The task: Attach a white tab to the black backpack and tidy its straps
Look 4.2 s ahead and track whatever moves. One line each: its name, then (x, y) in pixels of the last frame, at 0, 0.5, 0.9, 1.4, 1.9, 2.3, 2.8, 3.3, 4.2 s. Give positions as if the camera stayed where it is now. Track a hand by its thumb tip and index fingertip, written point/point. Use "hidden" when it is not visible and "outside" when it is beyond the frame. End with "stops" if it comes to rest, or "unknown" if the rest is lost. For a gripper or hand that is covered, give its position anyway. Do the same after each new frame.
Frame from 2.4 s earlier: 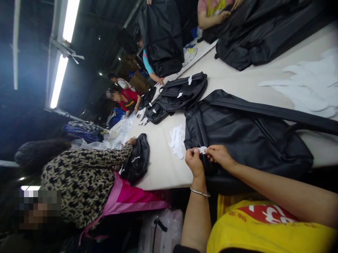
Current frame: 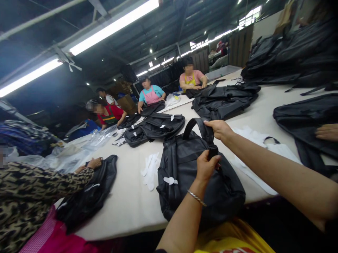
black backpack: (200, 176) (199, 177) (199, 178) (196, 176) (192, 175) (191, 174) (191, 175) (191, 175) (200, 176)
left hand: (219, 157)/(217, 155) (220, 159)/(219, 158) (220, 159)/(222, 160) (204, 154)/(212, 155) (215, 166)/(217, 170) (213, 169)/(215, 170) (211, 171)/(210, 172) (211, 165)/(212, 165) (195, 164)/(201, 166)
right hand: (203, 123)/(205, 124) (201, 121)/(204, 121) (203, 120)/(205, 122) (213, 143)/(210, 144) (219, 171)/(220, 173) (218, 172)/(221, 172) (221, 170)/(222, 170) (217, 174)/(218, 173) (214, 164)/(211, 159)

